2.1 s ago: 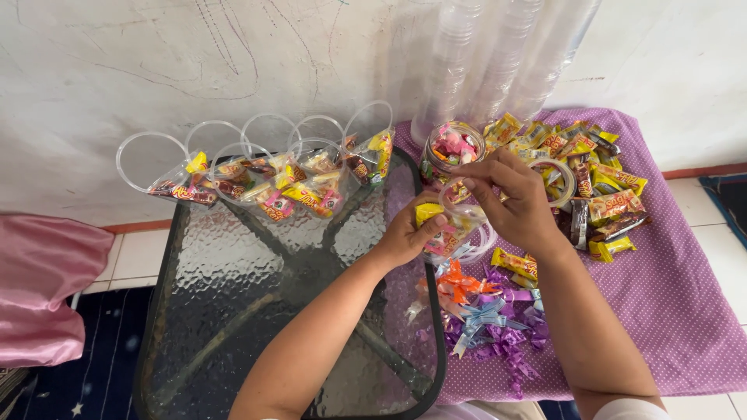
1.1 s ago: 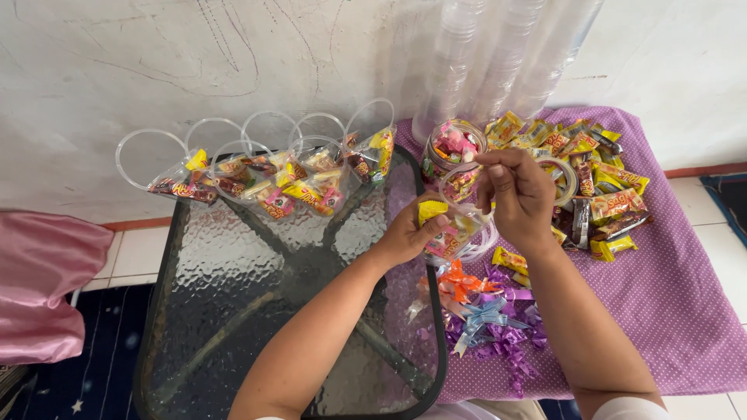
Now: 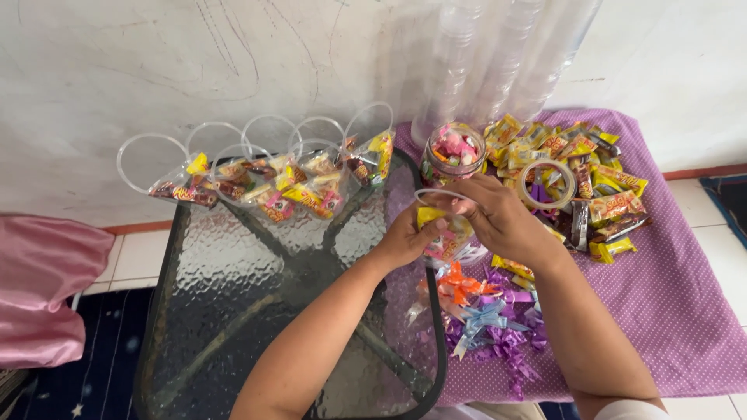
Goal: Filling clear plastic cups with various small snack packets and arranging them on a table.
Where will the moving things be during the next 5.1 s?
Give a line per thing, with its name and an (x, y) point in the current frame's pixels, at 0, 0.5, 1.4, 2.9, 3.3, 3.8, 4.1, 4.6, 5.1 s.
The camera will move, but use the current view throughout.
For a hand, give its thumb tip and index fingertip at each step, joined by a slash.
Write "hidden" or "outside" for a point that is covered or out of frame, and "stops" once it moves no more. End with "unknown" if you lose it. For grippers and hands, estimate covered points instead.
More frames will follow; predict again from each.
thin clear plastic ring: (446, 201) (443, 205) (471, 179) (506, 217) (501, 195) (470, 194) (457, 189) (439, 175) (438, 181)
left hand: (445, 222)/(453, 201) (449, 226)/(456, 213) (441, 217)/(451, 208) (442, 216)/(455, 197) (443, 223)/(453, 203) (449, 222)/(451, 203) (437, 213)/(444, 198) (433, 208)/(444, 196) (436, 216)/(446, 202)
right hand: (452, 203)/(431, 186) (456, 221)/(426, 194) (492, 185)/(443, 174) (480, 176)/(481, 190) (487, 163)/(514, 191) (475, 174)/(506, 198) (470, 176)/(495, 199) (470, 175)/(472, 183) (463, 182)/(468, 188)

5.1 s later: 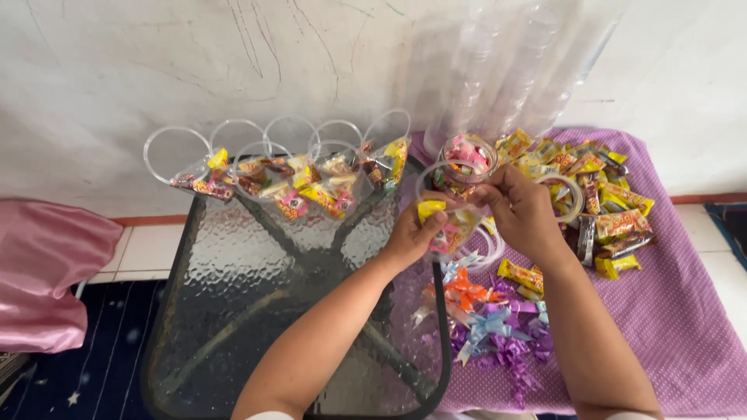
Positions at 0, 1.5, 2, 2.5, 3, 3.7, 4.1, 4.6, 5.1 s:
clear plastic cup filled with snack packets: (448, 225) (445, 230) (440, 225) (443, 226) (442, 223) (440, 226) (440, 230) (440, 227) (428, 222)
thin clear plastic ring: (451, 187) (446, 193) (437, 194) (449, 199) (451, 189) (447, 187) (449, 197) (450, 196) (431, 204)
left hand: (448, 220)/(458, 208) (450, 210)/(447, 201) (446, 208)/(447, 212) (448, 208)/(444, 204) (444, 201)/(441, 195) (445, 204)/(444, 210) (438, 207)/(434, 214) (448, 208)/(442, 203) (432, 205)/(431, 207)
right hand: (476, 189)/(479, 195) (461, 215)/(464, 210) (481, 199)/(475, 202) (465, 209)/(462, 209) (474, 188)/(470, 199) (455, 216)/(457, 210) (450, 220)/(460, 218) (453, 214)/(463, 215) (433, 213)/(446, 211)

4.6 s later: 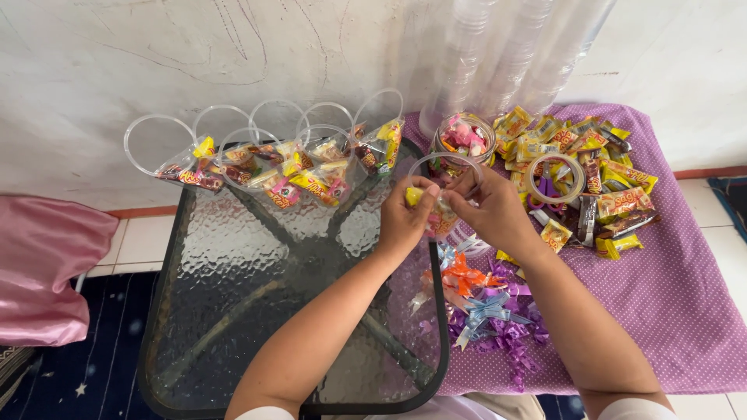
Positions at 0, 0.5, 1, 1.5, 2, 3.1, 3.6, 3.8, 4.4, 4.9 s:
clear plastic cup filled with snack packets: (435, 213) (423, 208) (416, 206) (416, 208) (415, 209) (419, 212) (420, 212) (420, 213) stops
thin clear plastic ring: (445, 181) (426, 189) (409, 181) (402, 174) (402, 175) (410, 175) (409, 175) (410, 176) (411, 175) (417, 178)
left hand: (443, 193)/(437, 189) (426, 190)/(425, 192) (410, 185)/(408, 190) (406, 180)/(404, 188) (405, 181)/(405, 188) (410, 182)/(410, 187) (409, 183)/(409, 188) (409, 183)/(409, 188) (412, 184)/(412, 189) (418, 187)/(420, 194)
right hand: (449, 199)/(458, 200) (428, 199)/(441, 197) (457, 184)/(452, 175) (490, 188)/(481, 187) (481, 209)/(471, 203) (524, 191)/(546, 185) (526, 194)/(533, 194) (530, 194)/(533, 194) (482, 220)/(478, 219) (558, 172)/(570, 170)

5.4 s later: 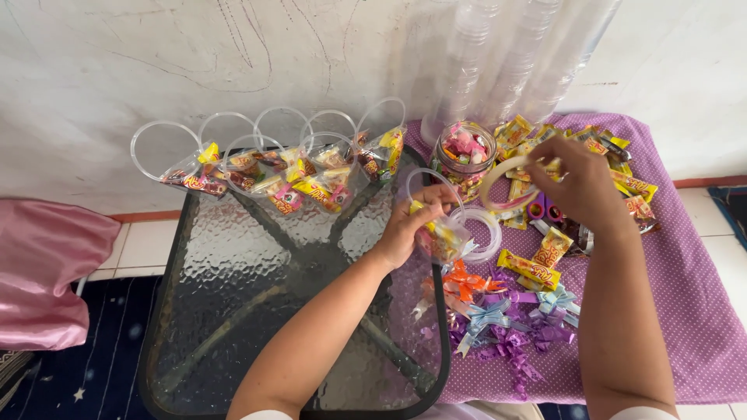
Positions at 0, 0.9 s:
thin clear plastic ring: (435, 198) (467, 242)
roll of clear tape: (511, 184) (454, 184)
left hand: (439, 208)/(444, 215) (465, 231)/(457, 229)
right hand: (529, 166)/(532, 163) (479, 194)/(478, 177)

